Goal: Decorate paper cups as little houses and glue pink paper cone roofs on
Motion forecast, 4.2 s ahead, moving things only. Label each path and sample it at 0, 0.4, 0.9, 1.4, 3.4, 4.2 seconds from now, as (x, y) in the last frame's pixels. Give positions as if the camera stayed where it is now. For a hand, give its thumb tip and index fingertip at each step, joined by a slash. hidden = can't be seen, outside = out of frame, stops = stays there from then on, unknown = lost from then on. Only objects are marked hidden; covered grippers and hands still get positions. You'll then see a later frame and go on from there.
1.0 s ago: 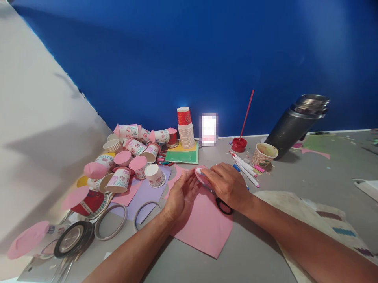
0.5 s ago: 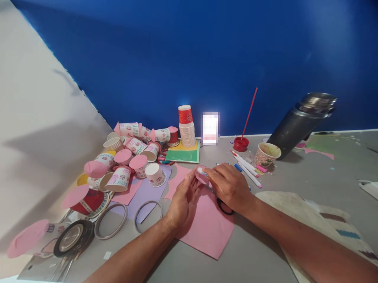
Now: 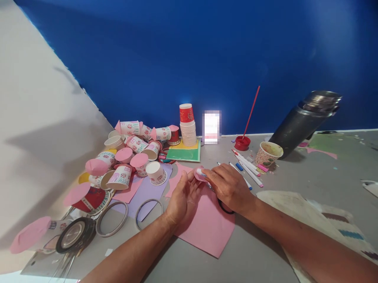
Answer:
left hand: (185, 168)/(202, 168) (186, 166)/(204, 170) (187, 169)/(202, 167) (184, 169)/(199, 167) (194, 174)/(193, 178) (199, 174)/(200, 182)

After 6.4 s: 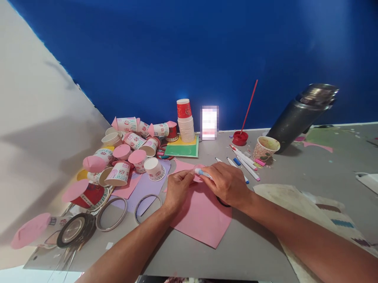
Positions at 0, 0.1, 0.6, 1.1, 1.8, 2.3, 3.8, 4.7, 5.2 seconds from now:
white glue stick: (204, 174) (206, 174) (206, 173) (206, 158) (192, 170) (193, 171) (210, 161) (206, 172) (205, 171)
left hand: (198, 172)/(198, 181) (198, 172)/(199, 180) (198, 173)/(195, 183) (196, 173)/(195, 166) (196, 170)/(197, 170) (196, 171)/(199, 171) (186, 166)/(187, 174) (190, 171)/(187, 178) (196, 171)/(192, 166)
right hand: (202, 172)/(203, 172) (202, 172)/(203, 171) (202, 172)/(204, 172) (208, 162)/(205, 162) (200, 173)/(199, 177) (203, 170)/(202, 183) (207, 161)/(211, 164) (204, 173)/(202, 171) (202, 172)/(201, 169)

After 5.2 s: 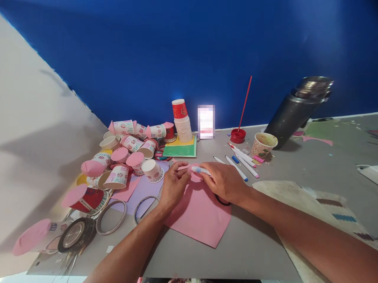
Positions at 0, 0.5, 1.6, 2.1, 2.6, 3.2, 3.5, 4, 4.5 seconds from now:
white glue stick: (201, 171) (197, 168) (198, 172) (219, 145) (214, 158) (210, 158) (210, 158) (214, 155) (216, 156)
pink paper cone roof: (196, 174) (195, 172) (195, 174) (194, 170) (193, 170) (192, 171) (194, 174) (199, 196) (199, 196)
left hand: (193, 172)/(189, 167) (189, 169)/(190, 164) (189, 169)/(192, 179) (187, 171)/(190, 177) (186, 172)/(189, 178) (184, 177)/(185, 182) (185, 179)/(185, 183) (160, 168)/(155, 167) (159, 175)/(149, 166)
right hand: (200, 172)/(198, 169) (198, 172)/(198, 167) (200, 173)/(198, 169) (218, 147)/(216, 145) (212, 161)/(217, 163) (215, 160)/(211, 155) (208, 167)/(203, 169) (215, 161)/(215, 153) (214, 158)/(215, 156)

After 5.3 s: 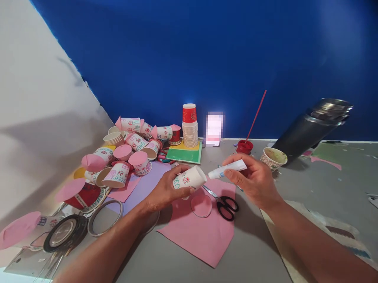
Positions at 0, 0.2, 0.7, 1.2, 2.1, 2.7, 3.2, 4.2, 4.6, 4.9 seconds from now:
white glue stick: (227, 169) (221, 177) (230, 170) (225, 171) (226, 181) (231, 168) (225, 175) (229, 172) (229, 171) (234, 170)
white printed paper cup: (190, 180) (191, 185) (194, 187) (192, 185) (196, 194) (190, 179) (189, 181) (191, 194) (190, 186) (185, 171)
left hand: (196, 189)/(194, 172) (198, 196)/(198, 176) (201, 200)/(201, 176) (200, 196)/(200, 175) (201, 206)/(202, 185) (198, 192)/(197, 170) (198, 189)/(196, 173) (188, 195)/(201, 185) (187, 191)/(197, 178) (188, 182)/(184, 164)
right hand: (222, 171)/(223, 169) (215, 178)/(217, 176) (222, 166)/(225, 172) (219, 170)/(219, 171) (220, 180)/(220, 182) (223, 164)/(226, 169) (218, 175)/(220, 174) (222, 172)/(223, 173) (221, 166)/(222, 172) (233, 161)/(228, 167)

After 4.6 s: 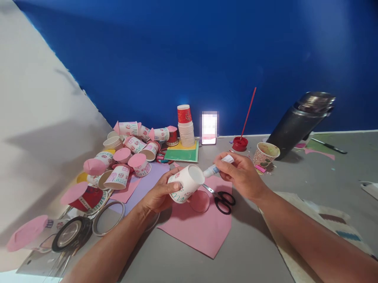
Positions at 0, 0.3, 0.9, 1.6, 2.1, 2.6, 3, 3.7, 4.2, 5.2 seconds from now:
white glue stick: (218, 166) (222, 164) (213, 179) (223, 170) (225, 186) (214, 174) (213, 175) (211, 178) (209, 167) (201, 164)
pink paper cone roof: (199, 200) (199, 200) (199, 200) (200, 171) (194, 180) (182, 172) (183, 173) (185, 175) stops
white printed paper cup: (185, 183) (181, 170) (182, 172) (184, 187) stops
left hand: (181, 187)/(192, 175) (184, 179)/(180, 163) (186, 176)/(182, 165) (180, 171)/(179, 158) (192, 191)/(202, 172) (185, 179)/(186, 166) (183, 181)/(186, 169) (185, 185)/(187, 171) (175, 168)/(170, 177) (178, 171)/(170, 182)
right hand: (213, 162)/(215, 168) (222, 157)/(220, 162) (206, 186)/(214, 188) (213, 167)/(216, 172) (209, 178)/(207, 178) (206, 175)/(205, 175) (204, 177)/(204, 177) (203, 180)/(203, 180) (198, 173)/(202, 177) (185, 171)/(196, 174)

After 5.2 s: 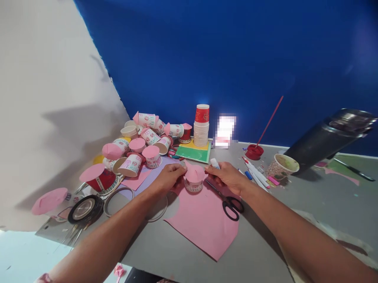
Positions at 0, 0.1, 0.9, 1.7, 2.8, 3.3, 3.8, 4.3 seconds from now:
left hand: (192, 167)/(181, 177) (191, 168)/(182, 177) (193, 168)/(185, 176) (189, 168)/(186, 166) (194, 179)/(197, 165) (195, 177)/(196, 166) (191, 168)/(191, 165) (194, 166)/(191, 171)
right hand: (200, 168)/(209, 174) (200, 169)/(209, 174) (200, 175)/(206, 175) (204, 170)/(209, 168) (199, 175)/(196, 168) (200, 177)/(197, 167) (204, 167)/(207, 171) (200, 169)/(207, 175)

